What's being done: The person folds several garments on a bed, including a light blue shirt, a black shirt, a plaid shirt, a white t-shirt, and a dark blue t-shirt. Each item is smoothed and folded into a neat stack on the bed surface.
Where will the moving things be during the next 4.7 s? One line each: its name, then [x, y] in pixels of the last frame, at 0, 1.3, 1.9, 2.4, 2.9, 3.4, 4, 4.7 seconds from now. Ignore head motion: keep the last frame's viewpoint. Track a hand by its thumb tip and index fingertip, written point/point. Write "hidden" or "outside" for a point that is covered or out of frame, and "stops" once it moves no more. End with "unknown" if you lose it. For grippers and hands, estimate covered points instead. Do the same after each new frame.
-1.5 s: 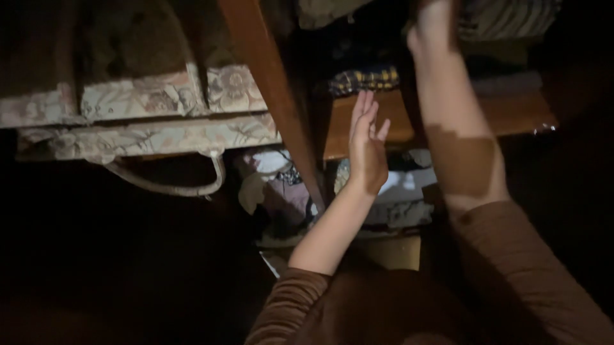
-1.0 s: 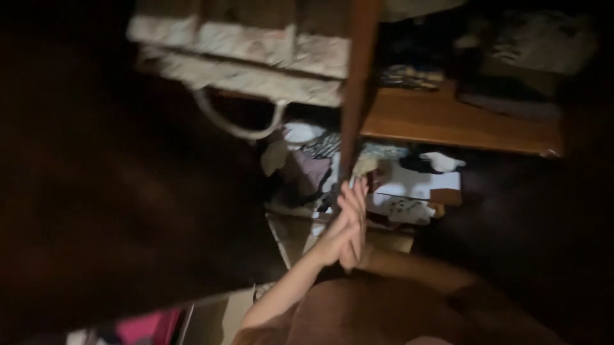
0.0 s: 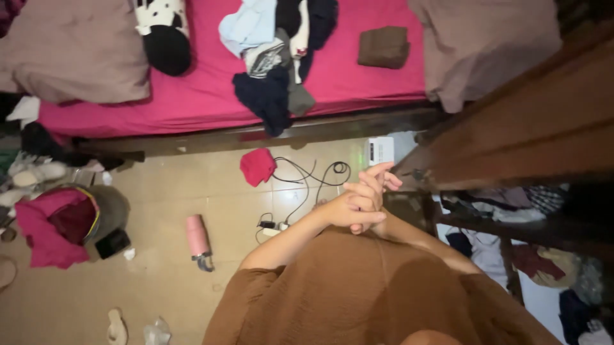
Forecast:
light blue shirt: [248, 26] [248, 26] [255, 29] [253, 25] outside [289, 19] [291, 32] [282, 31]
left hand: [386, 216]/[392, 163] [262, 93]/[252, 75] [275, 57]/[274, 62] [261, 59]/[264, 65] outside [244, 45]/[258, 59] [270, 67]/[266, 70] [264, 33]/[255, 40]
right hand: [398, 219]/[409, 174] [247, 100]/[238, 88] [276, 28]/[286, 32] [267, 23]/[279, 25] outside [298, 50]/[295, 34] [311, 51]/[321, 59] [296, 3]/[297, 0]

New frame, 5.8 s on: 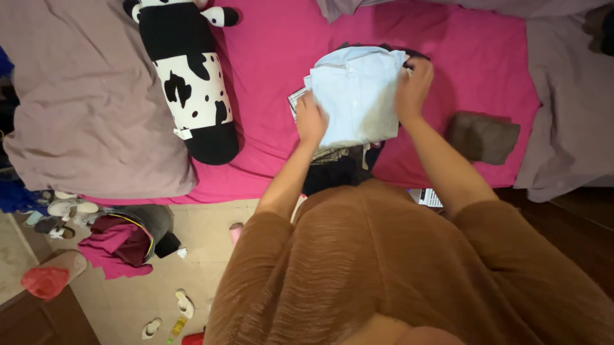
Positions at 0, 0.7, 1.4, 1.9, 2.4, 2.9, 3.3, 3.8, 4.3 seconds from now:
light blue shirt: [356, 96] [360, 95] [365, 121] [362, 120] [360, 117] [366, 116] [365, 109] stops
left hand: [318, 99]/[311, 90] [322, 138]/[339, 121] [331, 137]/[332, 136] [328, 109]/[323, 110] [329, 112]/[322, 113] [335, 116]/[320, 107] [332, 116]/[322, 107] [339, 117]/[334, 109] [323, 106]/[324, 106]
right hand: [404, 68]/[408, 63] [399, 133]/[381, 113] [403, 137]/[399, 130] [400, 100]/[404, 100] [396, 91]/[403, 92] [401, 111]/[415, 119] [393, 109]/[425, 99] [396, 110]/[415, 88] [380, 128]/[377, 129]

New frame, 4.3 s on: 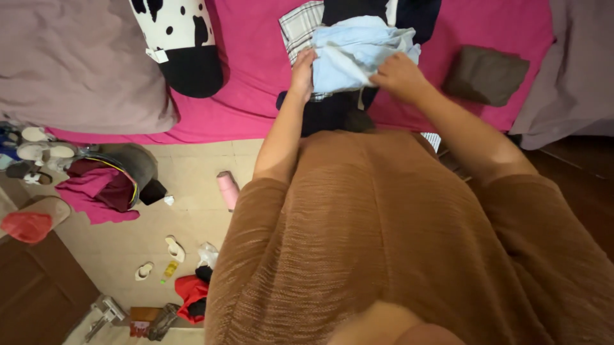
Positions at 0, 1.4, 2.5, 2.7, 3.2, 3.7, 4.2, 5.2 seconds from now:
light blue shirt: [359, 54] [358, 46] [350, 45] [351, 43] [348, 41] [344, 48] [343, 45] [347, 42]
left hand: [316, 50]/[316, 50] [333, 35]/[332, 37] [320, 76]/[308, 85] [323, 73]/[308, 77] [321, 86]/[302, 85] [307, 49]/[287, 44] [270, 51]/[269, 63] [265, 27]/[264, 24]
right hand: [378, 77]/[375, 78] [405, 40]/[394, 35] [355, 106]/[373, 91] [360, 96]/[374, 96] [376, 94]/[400, 82] [352, 46]/[329, 8] [422, 33]/[423, 25] [448, 19]/[448, 20]

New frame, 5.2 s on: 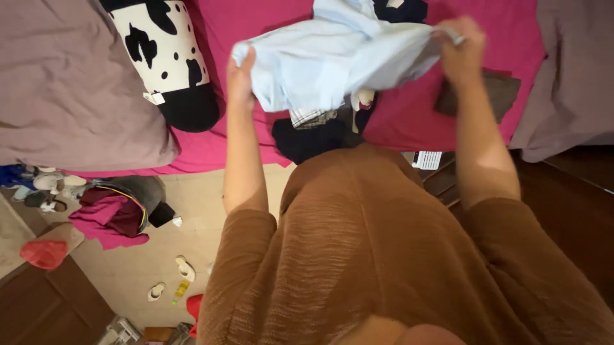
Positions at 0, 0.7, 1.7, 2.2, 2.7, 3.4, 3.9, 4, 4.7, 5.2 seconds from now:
light blue shirt: [336, 58] [331, 28] [339, 61] [341, 90] [335, 76] [338, 76] stops
left hand: [253, 49]/[252, 45] [178, 8]/[167, 1] [286, 102]/[281, 106] [279, 174]/[277, 177] [246, 99]/[254, 105] [280, 113]/[270, 118] [286, 118]/[276, 118] [286, 118]/[275, 118] [281, 113]/[279, 113] [273, 116]/[265, 116]

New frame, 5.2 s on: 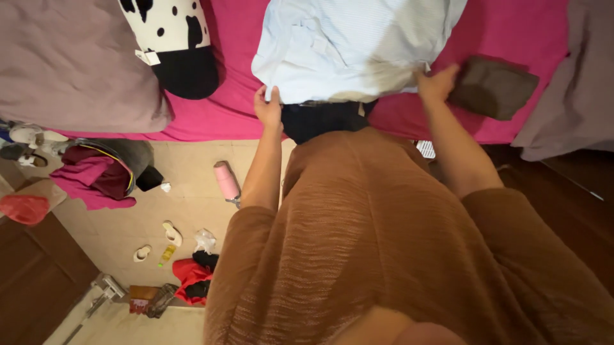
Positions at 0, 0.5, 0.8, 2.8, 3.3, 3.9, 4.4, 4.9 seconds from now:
light blue shirt: [352, 50] [357, 40] [358, 40] [356, 24] [344, 45] [343, 61] [355, 62] [358, 60]
left hand: [274, 85]/[265, 84] [324, 90]/[313, 62] [326, 94]/[311, 65] unknown
right hand: [417, 67]/[444, 63] [322, 52]/[321, 20] [322, 44]/[312, 41] [443, 0]/outside [419, 68]/[413, 68] [420, 61]/[446, 30] [448, 46]/[457, 55] [444, 47]/[449, 48]

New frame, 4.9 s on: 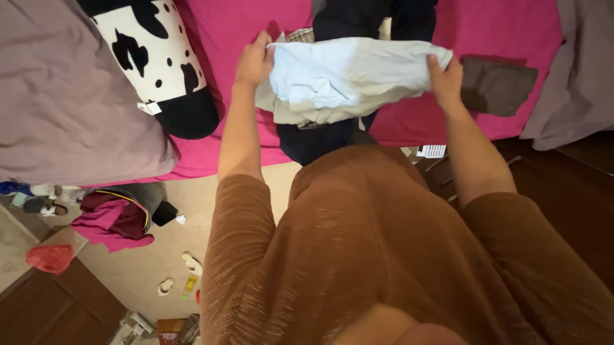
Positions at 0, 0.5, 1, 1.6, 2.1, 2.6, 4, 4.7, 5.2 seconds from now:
light blue shirt: [349, 77] [342, 75] [341, 74] [347, 75] [349, 78] [338, 81] [324, 78] [296, 80] [288, 79]
left hand: [272, 48]/[270, 46] [279, 71]/[282, 66] [293, 80]/[282, 69] [346, 92]/[325, 63] [353, 91]/[330, 63] [383, 119]/[394, 80] [321, 75]/[312, 54] [289, 82]/[316, 70] [280, 76]/[270, 68]
right hand: [431, 52]/[436, 51] [361, 77]/[367, 58] [323, 77]/[324, 64] [422, 68]/[430, 63] [415, 72]/[429, 64] [403, 82]/[409, 77] [347, 88]/[371, 68] [314, 96]/[324, 75] [295, 90]/[314, 67]

